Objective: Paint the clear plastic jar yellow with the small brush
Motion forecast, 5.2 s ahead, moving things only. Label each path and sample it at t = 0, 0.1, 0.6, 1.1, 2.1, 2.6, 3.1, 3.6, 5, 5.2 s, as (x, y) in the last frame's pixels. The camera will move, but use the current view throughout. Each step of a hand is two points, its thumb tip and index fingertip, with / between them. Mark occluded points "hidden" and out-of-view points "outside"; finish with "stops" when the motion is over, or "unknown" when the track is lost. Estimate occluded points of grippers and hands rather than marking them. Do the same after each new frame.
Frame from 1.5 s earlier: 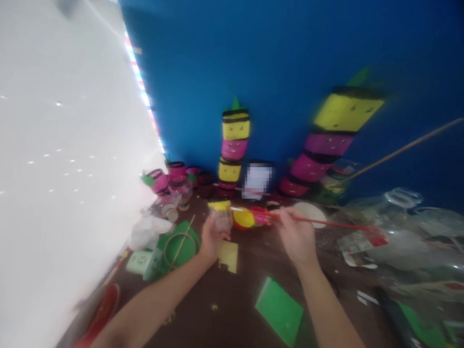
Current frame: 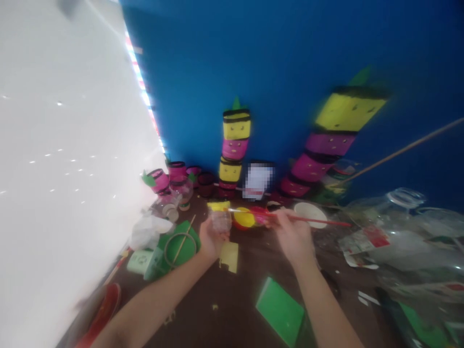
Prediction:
small red-handled paintbrush: (290, 217) (290, 216) (292, 217) (293, 217) (293, 218) (295, 218) (294, 217) (293, 217) (295, 218) (301, 218)
left hand: (212, 216)/(221, 214) (211, 216)/(221, 214) (210, 216)/(221, 213) (207, 215)/(219, 213) (206, 215)/(220, 212) (207, 215)/(219, 213) (210, 214)/(222, 213) (233, 231)/(227, 215) (223, 242)/(233, 219) (223, 241)/(231, 220)
right hand: (277, 211)/(276, 215) (277, 211)/(276, 214) (278, 212)/(276, 213) (278, 211)/(276, 213) (280, 213)/(277, 214) (283, 211)/(280, 213) (289, 211)/(282, 213) (287, 211)/(281, 214) (288, 213)/(282, 215) (294, 212)/(288, 214)

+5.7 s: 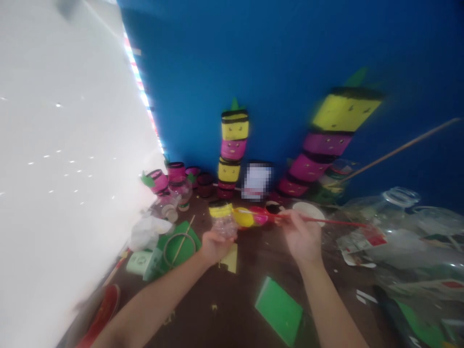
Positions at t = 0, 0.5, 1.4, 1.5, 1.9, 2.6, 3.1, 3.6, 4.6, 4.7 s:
left hand: (222, 241)/(230, 219) (219, 240)/(232, 221) (216, 240)/(233, 221) (216, 240)/(233, 221) (215, 239)/(233, 220) (228, 246)/(238, 226) (230, 246)/(235, 224) (225, 244)/(232, 221) (222, 228)/(226, 213) (222, 224)/(226, 213)
right hand: (290, 212)/(284, 214) (290, 211)/(285, 213) (291, 212)/(285, 214) (287, 212)/(281, 214) (288, 212)/(282, 214) (301, 211)/(296, 213) (296, 215)/(288, 217) (292, 207)/(283, 214) (297, 206)/(282, 215) (303, 205)/(286, 214)

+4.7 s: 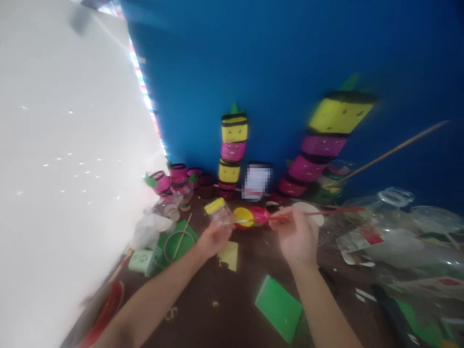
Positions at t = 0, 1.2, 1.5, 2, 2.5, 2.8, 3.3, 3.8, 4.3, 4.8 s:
clear plastic jar with yellow rim: (219, 213) (215, 215) (215, 215) (214, 217) (214, 216) (214, 216) (214, 215) (214, 215) (223, 219) (233, 224)
small red-handled paintbrush: (294, 216) (399, 318) outside outside outside outside outside outside (400, 315) (322, 266)
left hand: (222, 224)/(226, 212) (226, 223)/(215, 217) (227, 224)/(216, 219) (226, 223)/(216, 219) (225, 223)/(216, 219) (225, 223)/(216, 219) (226, 223)/(216, 218) (226, 224)/(217, 219) (230, 230)/(221, 219) (234, 234)/(233, 222)
right hand: (299, 204)/(283, 213) (372, 302)/(360, 292) unknown

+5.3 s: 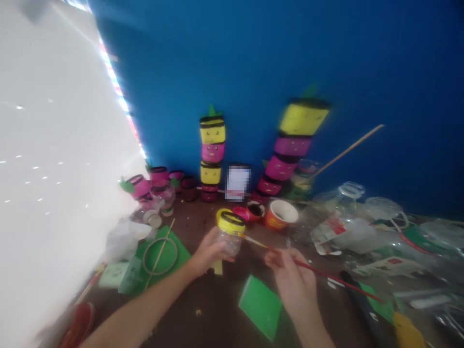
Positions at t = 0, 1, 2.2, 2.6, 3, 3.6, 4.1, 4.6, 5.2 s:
clear plastic jar with yellow rim: (231, 233) (231, 233) (229, 233) (229, 233) (228, 232) (226, 231) (230, 236) (229, 236) (201, 218)
small red-handled paintbrush: (304, 265) (310, 269) (306, 272) (308, 273) (310, 272) (313, 272) (307, 274) (308, 275) (295, 253)
left hand: (226, 243)/(230, 232) (227, 244)/(228, 230) (227, 243)/(227, 230) (226, 243)/(227, 229) (222, 242)/(228, 231) (218, 239)/(228, 232) (221, 242)/(229, 235) (220, 242)/(229, 234) (199, 222)/(199, 217)
right hand: (281, 252)/(279, 256) (284, 254)/(283, 256) (276, 254)/(274, 254) (280, 254)/(277, 254) (282, 253)/(278, 255) (284, 254)/(281, 253) (273, 257)/(272, 254) (276, 257)/(276, 254) (257, 233)/(255, 231)

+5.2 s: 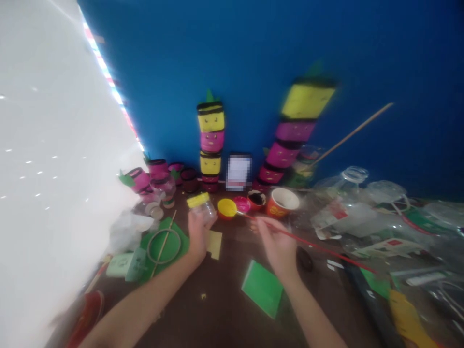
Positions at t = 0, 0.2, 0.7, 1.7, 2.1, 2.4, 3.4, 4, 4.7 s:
clear plastic jar with yellow rim: (202, 208) (204, 209) (207, 210) (230, 221) stops
small red-handled paintbrush: (297, 238) (284, 225) (281, 223) (305, 250) (306, 250) (309, 249) (312, 249) (309, 251) (304, 247)
left hand: (201, 212)/(201, 207) (203, 212)/(202, 207) (206, 212)/(205, 207) (226, 233)/(229, 223) (227, 232)/(229, 222) (225, 232)/(228, 221) (224, 232)/(229, 222) (224, 232)/(229, 222) (223, 230)/(227, 217)
right hand: (259, 220)/(257, 218) (246, 214)/(243, 213) (244, 215)/(242, 216) (279, 238)/(277, 237) (280, 237)/(278, 238) (282, 235)/(281, 236) (285, 235)/(285, 237) (282, 236)/(279, 237) (279, 235)/(278, 236)

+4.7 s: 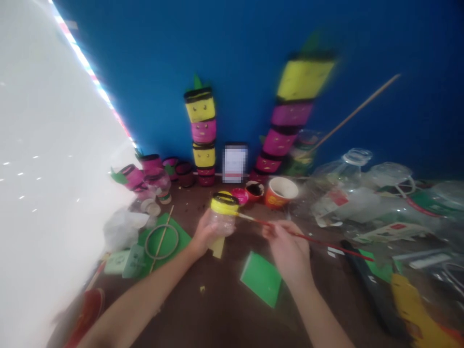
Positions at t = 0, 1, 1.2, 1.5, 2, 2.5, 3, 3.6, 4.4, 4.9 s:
clear plastic jar with yellow rim: (224, 214) (222, 215) (223, 214) (224, 215) (223, 214) (222, 213) (220, 212) (212, 209) (205, 205) (207, 205)
small red-handled paintbrush: (302, 236) (301, 236) (302, 238) (303, 237) (304, 238) (305, 238) (304, 237) (306, 235) (266, 210) (290, 212)
left hand: (218, 223)/(223, 210) (212, 220)/(224, 214) (213, 221)/(224, 213) (213, 222)/(224, 213) (214, 221)/(224, 213) (215, 221)/(222, 211) (211, 217)/(222, 212) (201, 212)/(217, 210) (205, 207)/(209, 201) (205, 207)/(211, 202)
right hand: (276, 225)/(274, 226) (274, 225)/(274, 225) (276, 227)/(275, 227) (275, 225)/(275, 225) (277, 225)/(276, 226) (276, 225)/(276, 226) (277, 224)/(277, 224) (278, 221)/(277, 220) (235, 202)/(232, 201) (255, 202)/(251, 204)

